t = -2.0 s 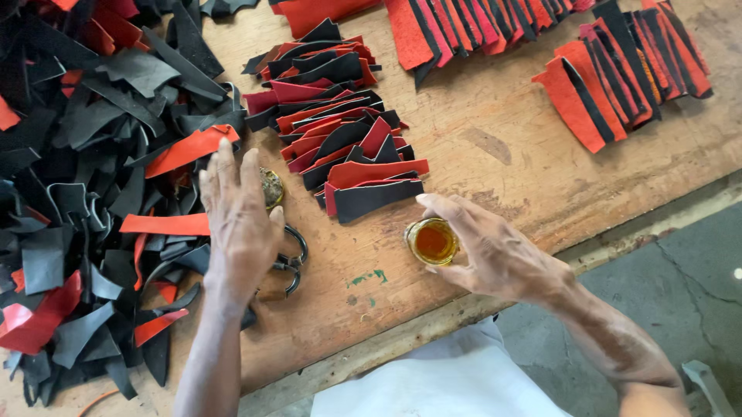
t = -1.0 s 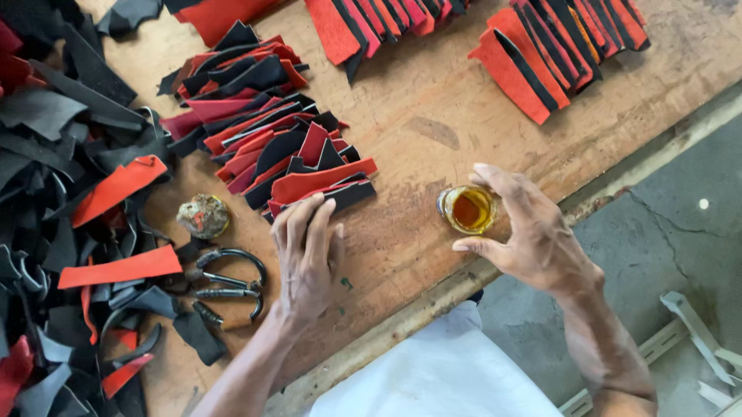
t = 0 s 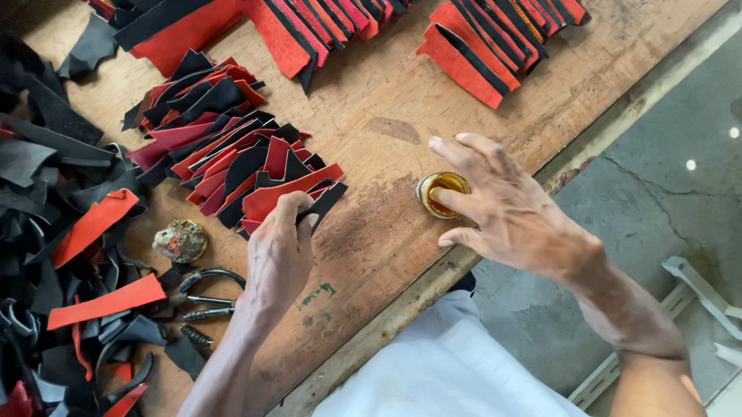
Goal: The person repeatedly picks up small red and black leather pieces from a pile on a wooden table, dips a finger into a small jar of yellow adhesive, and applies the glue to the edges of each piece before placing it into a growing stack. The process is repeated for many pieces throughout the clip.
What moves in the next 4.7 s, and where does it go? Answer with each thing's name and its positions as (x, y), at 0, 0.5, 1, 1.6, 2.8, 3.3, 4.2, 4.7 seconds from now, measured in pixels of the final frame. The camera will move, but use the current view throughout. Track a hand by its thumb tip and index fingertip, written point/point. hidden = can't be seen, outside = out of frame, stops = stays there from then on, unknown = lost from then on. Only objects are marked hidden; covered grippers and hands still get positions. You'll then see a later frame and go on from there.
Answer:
wide black leather strip: (322, 205) (342, 201) (381, 174) (395, 166) (402, 113) (421, 149) (461, 78) (448, 76)
left hand: (312, 216)/(306, 202) (338, 208)/(337, 182) (370, 182)/(378, 144) (384, 174)/(393, 132) (389, 123)/(391, 77) (407, 153)/(408, 101) (433, 99)/(449, 91) (341, 140)/(359, 131)
right hand: (442, 244)/(441, 196) (462, 249)/(467, 206) (451, 196)/(457, 124) (430, 192)/(435, 125) (425, 222)/(380, 219) (513, 86)/(537, 30) (507, 126)/(563, 63) (493, 209)/(499, 148)

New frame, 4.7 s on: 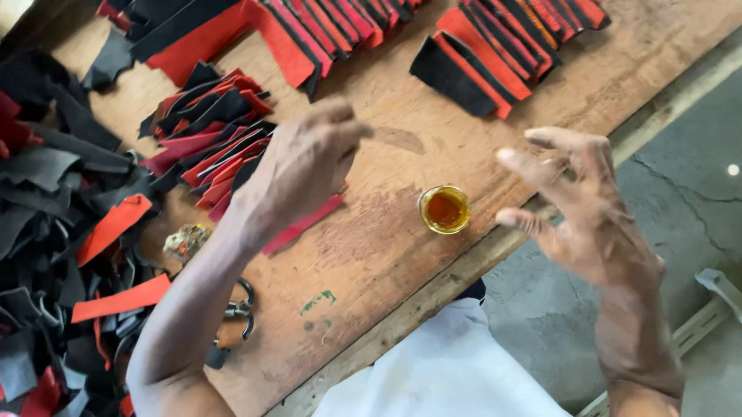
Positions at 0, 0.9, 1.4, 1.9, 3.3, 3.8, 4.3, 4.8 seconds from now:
pinkish-red leather piece: (304, 224) (308, 216) (359, 213) (382, 210) (377, 156) (381, 160) (384, 157) (399, 176)
left hand: (342, 148)/(360, 139) (305, 217)/(292, 205) (347, 202)/(357, 161) (367, 201)/(382, 156) (369, 168)/(373, 127) (372, 173)/(380, 133) (368, 173)/(379, 130) (379, 194)/(397, 144)
right hand: (499, 220)/(504, 157) (475, 258)/(472, 222) (435, 223)/(437, 163) (424, 220)/(427, 150) (472, 250)/(450, 207) (459, 244)/(446, 212) (491, 268)/(501, 231) (453, 240)/(472, 120)

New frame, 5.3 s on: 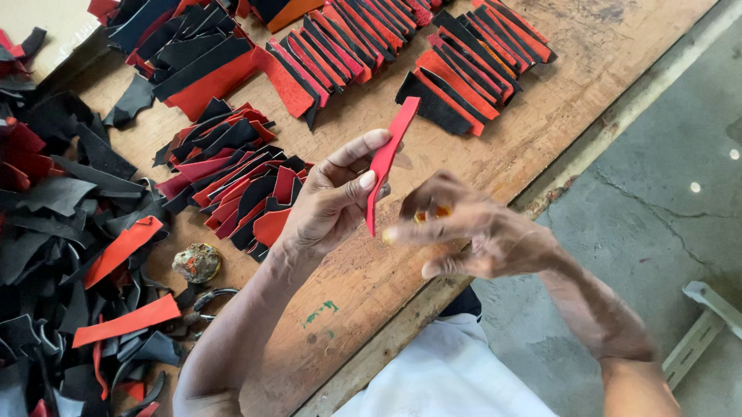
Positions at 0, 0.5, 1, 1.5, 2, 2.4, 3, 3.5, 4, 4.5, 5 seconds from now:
pinkish-red leather piece: (385, 160) (388, 154) (390, 156) (400, 170) (439, 140) (441, 137) (444, 117) (436, 110) stops
narrow black leather strip: hidden hidden hidden hidden hidden hidden (322, 224) (324, 224) (325, 224) (369, 214) (372, 209)
left hand: (370, 177)/(382, 138) (374, 173)/(386, 132) (375, 174)/(387, 134) (384, 193)/(387, 133) (406, 142)/(415, 135) (420, 152)/(435, 134) (414, 172)/(432, 120) (372, 167)/(381, 146) (313, 232)/(315, 218) (357, 214)/(361, 181) (361, 209)/(368, 172)
right hand: (422, 277)/(390, 237) (417, 262)/(396, 192) (407, 229)/(383, 189) (512, 104)/(598, 42) (515, 145)/(547, 78) (458, 170)/(484, 127) (457, 144)/(496, 99) (494, 172)/(519, 111) (433, 257)/(440, 165) (414, 236)/(408, 179) (408, 218)/(391, 188)

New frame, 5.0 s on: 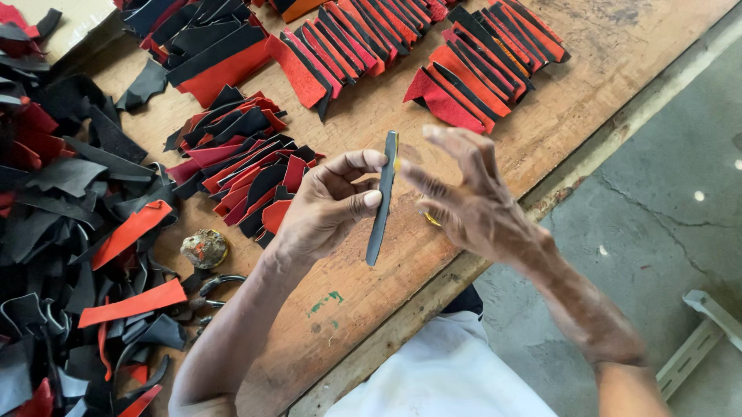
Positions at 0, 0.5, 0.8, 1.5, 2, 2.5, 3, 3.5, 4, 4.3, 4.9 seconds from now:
small glass jar of yellow glue: (435, 214) (435, 214) (435, 214) (435, 214) (435, 214) (435, 214) (435, 214) (435, 214) (435, 191) (428, 186) (428, 186)
narrow black leather strip: (383, 198) (377, 173) (377, 165) (381, 176) (379, 162) (438, 160) (443, 122) (447, 115) (438, 106) stops
orange-red leather strip: (276, 215) (276, 215) (276, 215) (276, 215) (276, 215) (276, 215) (276, 215) (276, 215) (276, 215) (276, 215) (318, 202)
left hand: (373, 197)/(380, 162) (368, 178)/(373, 137) (371, 176)/(372, 128) (372, 186)/(380, 138) (370, 172)/(374, 126) (435, 187)/(449, 162) (429, 144)/(447, 121) (426, 154)/(445, 115) (359, 139)/(364, 133) (313, 219)/(313, 195) (311, 195)/(304, 181)
right hand: (416, 210)/(402, 178) (405, 236)/(376, 226) (412, 215)/(379, 214) (422, 171)/(390, 150) (406, 219)/(376, 203) (487, 193)/(486, 131) (465, 147)/(495, 108) (468, 136)/(491, 93) (434, 222)/(463, 153) (433, 234)/(446, 148) (454, 217)/(438, 189)

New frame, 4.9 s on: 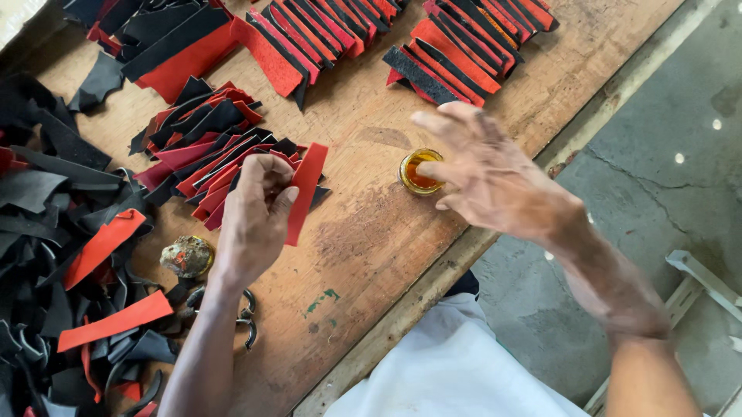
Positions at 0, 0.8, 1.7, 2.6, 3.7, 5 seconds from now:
orange-red leather strip: (304, 193) (372, 196) (366, 158) (392, 172) (427, 88) (420, 86)
left hand: (296, 187)/(286, 172) (361, 192)/(371, 163) (355, 157)/(361, 121) (380, 180)/(376, 120) (417, 129)/(437, 103) (294, 224)/(269, 191)
right hand: (447, 201)/(430, 173) (417, 251)/(440, 143) (390, 255)/(368, 211) (460, 111)/(492, 43) (513, 133)/(560, 75) (439, 205)/(435, 176)

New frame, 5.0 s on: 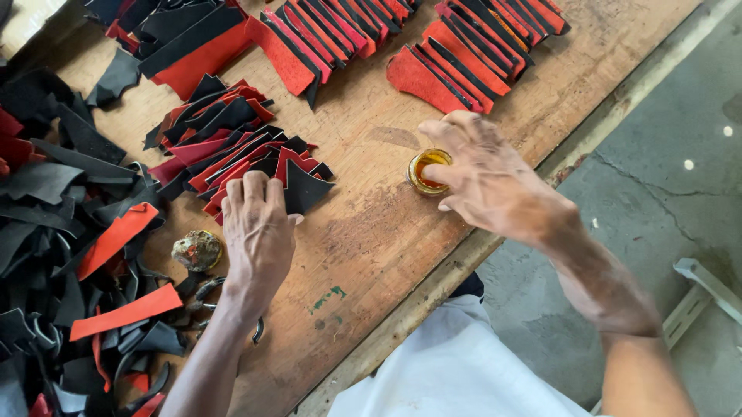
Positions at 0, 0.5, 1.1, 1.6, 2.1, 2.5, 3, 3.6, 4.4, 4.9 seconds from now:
triangular black leather piece: (304, 189) (286, 180) (367, 193) (372, 173) (368, 147) (374, 148) (376, 170) (368, 154) (356, 141) (363, 153)
left hand: (300, 219)/(276, 186) (283, 189)/(256, 150) (359, 204)/(365, 153) (364, 192)/(367, 129) (359, 171)/(356, 105) (366, 174)/(364, 106) (368, 192)/(373, 123) (362, 178)/(363, 112) (350, 166)/(343, 102) (356, 176)/(355, 111)
right hand: (444, 203)/(440, 174) (464, 215)/(490, 153) (413, 226)/(423, 145) (404, 222)/(391, 176) (390, 225)/(380, 176) (402, 192)/(371, 181) (421, 158)/(409, 135) (397, 194)/(372, 190) (399, 250)/(362, 257) (404, 213)/(387, 197)

